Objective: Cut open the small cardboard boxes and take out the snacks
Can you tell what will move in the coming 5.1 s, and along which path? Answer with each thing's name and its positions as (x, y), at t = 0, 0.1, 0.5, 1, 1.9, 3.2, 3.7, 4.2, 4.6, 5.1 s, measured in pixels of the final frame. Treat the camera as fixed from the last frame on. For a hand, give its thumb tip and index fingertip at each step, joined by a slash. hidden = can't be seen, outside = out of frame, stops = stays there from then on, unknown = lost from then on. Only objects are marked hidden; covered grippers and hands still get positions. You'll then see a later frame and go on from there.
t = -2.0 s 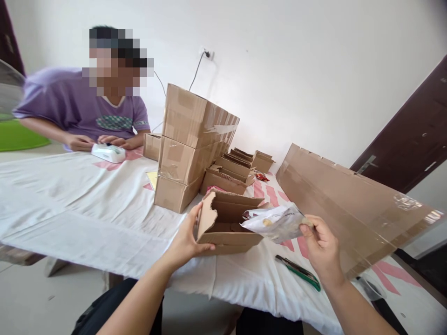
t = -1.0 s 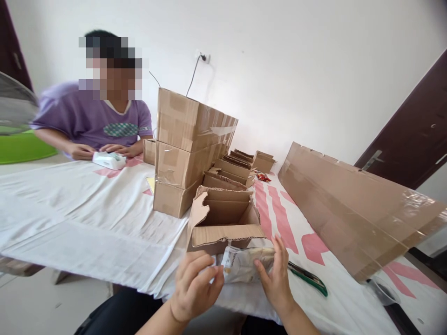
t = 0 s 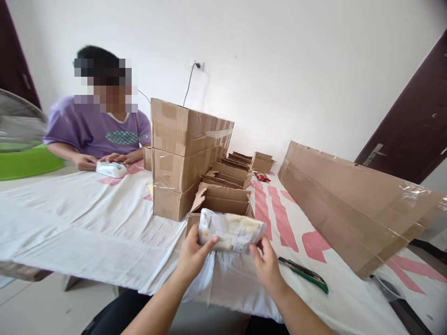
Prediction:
small open cardboard box: (222, 207) (222, 207) (222, 207) (222, 207) (222, 207) (222, 207) (213, 203) (215, 202) (219, 200) (219, 197)
white snack pouch: (230, 232) (222, 216) (216, 202) (211, 241) (213, 243) (216, 242) (217, 242) (220, 241) (221, 241) (205, 224)
left hand: (216, 235)/(210, 226) (210, 222)/(202, 215) (204, 207)/(196, 201) (195, 234)/(186, 229) (191, 236)/(187, 232) (197, 234)/(193, 230) (199, 236)/(193, 230) (203, 247)/(195, 226) (200, 248)/(195, 226) (188, 232)/(183, 219)
right hand: (251, 243)/(249, 235) (246, 226)/(244, 219) (236, 212)/(236, 207) (235, 251)/(237, 235) (226, 193)/(224, 187) (230, 177)/(228, 174) (215, 209)/(204, 188) (225, 186)/(210, 179) (229, 184)/(215, 176) (225, 195)/(214, 177)

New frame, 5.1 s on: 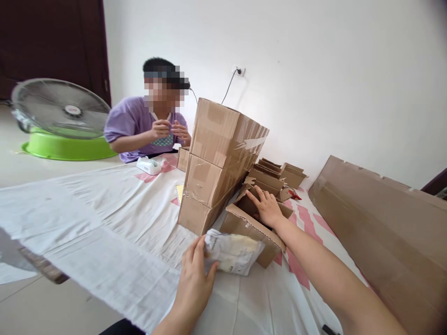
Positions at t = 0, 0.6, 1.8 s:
white snack pouch: (233, 252) (244, 250) (248, 249)
left hand: (213, 259)/(209, 239) (221, 285)/(232, 255) (225, 283)/(236, 258)
right hand: (255, 214)/(246, 191) (254, 214)/(247, 191) (261, 198)/(261, 188)

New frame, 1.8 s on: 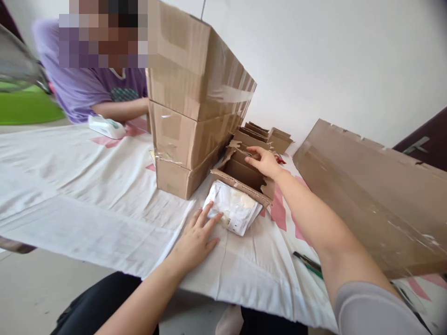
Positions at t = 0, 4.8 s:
left hand: (212, 235)/(222, 215) (204, 243)/(222, 219)

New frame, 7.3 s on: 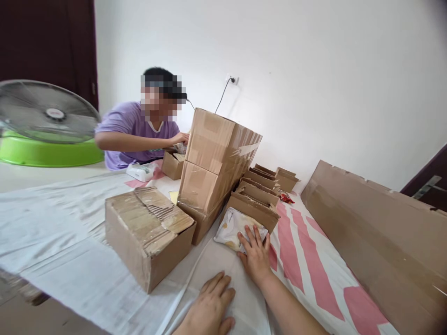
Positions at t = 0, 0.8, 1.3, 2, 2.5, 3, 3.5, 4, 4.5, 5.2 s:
small taped cardboard box with torn top: (149, 234) (148, 235) (171, 259) (263, 310) (268, 312) (274, 316) (268, 326) (273, 314) (276, 316) (277, 317)
green utility knife: hidden hidden hidden hidden outside (352, 305) (266, 278) (342, 312) (366, 323) outside
left hand: (225, 326)/(235, 294) (228, 317)/(237, 291) outside/(251, 319) (198, 279)/(220, 256) (236, 291)/(239, 261) (241, 291)/(245, 264) (241, 290)/(242, 253) (241, 286)/(243, 253) (244, 288)/(245, 255) (245, 287)/(246, 253)
right hand: (239, 251)/(237, 234) (147, 290)/(180, 222) (204, 299)/(206, 249) outside/(298, 306) outside/(323, 325) (353, 312)/(341, 289) (275, 288)/(257, 275) (325, 306)/(303, 299) (354, 320)/(325, 314) outside/(335, 324)

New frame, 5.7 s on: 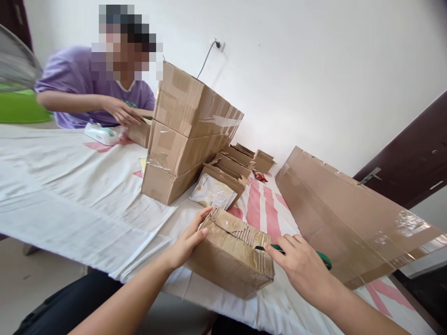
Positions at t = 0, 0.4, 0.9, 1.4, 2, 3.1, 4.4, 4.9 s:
green utility knife: (293, 253) (288, 251) (292, 256) (293, 259) (311, 260) (280, 264) hidden hidden
left hand: (205, 227)/(212, 208) (205, 225)/(212, 209) (206, 226)/(213, 209) (206, 226)/(213, 209) (206, 225)/(213, 209) (206, 231)/(213, 216) (212, 250)/(204, 257) (213, 251)/(205, 257)
right hand: (284, 251)/(269, 250) (280, 251)/(264, 247) (283, 253)/(268, 251) (279, 255)/(267, 251) (291, 253)/(278, 252) (279, 255)/(273, 246) (259, 264)/(261, 233) (252, 255)/(252, 235)

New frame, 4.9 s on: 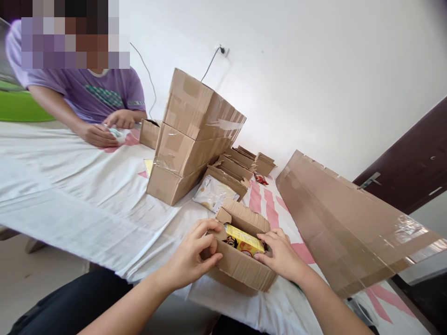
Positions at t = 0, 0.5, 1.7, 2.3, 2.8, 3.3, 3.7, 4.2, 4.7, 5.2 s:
small taped cardboard box with torn top: (242, 248) (235, 253) (213, 225) (208, 217) (209, 194) stops
yellow snack box: (244, 241) (246, 243) (231, 199) (235, 185) (213, 226) (222, 198) (218, 203) (201, 229) (203, 231) (204, 230)
left hand: (218, 251)/(211, 257) (216, 266)/(210, 209) (198, 224)/(190, 196) (192, 219)/(189, 217) (196, 220)/(208, 209) (207, 194)/(213, 188) (203, 201)/(203, 197) (177, 239)/(188, 226) (183, 239)/(188, 226) (185, 237)/(190, 224)
right hand: (255, 256)/(255, 237) (258, 259)/(259, 243) (250, 210)/(254, 205) (255, 200)/(260, 193) (250, 224)/(246, 214) (247, 196)/(249, 191) (238, 205)/(246, 193) (211, 245)/(225, 227) (216, 242)/(228, 228) (218, 241)/(228, 226)

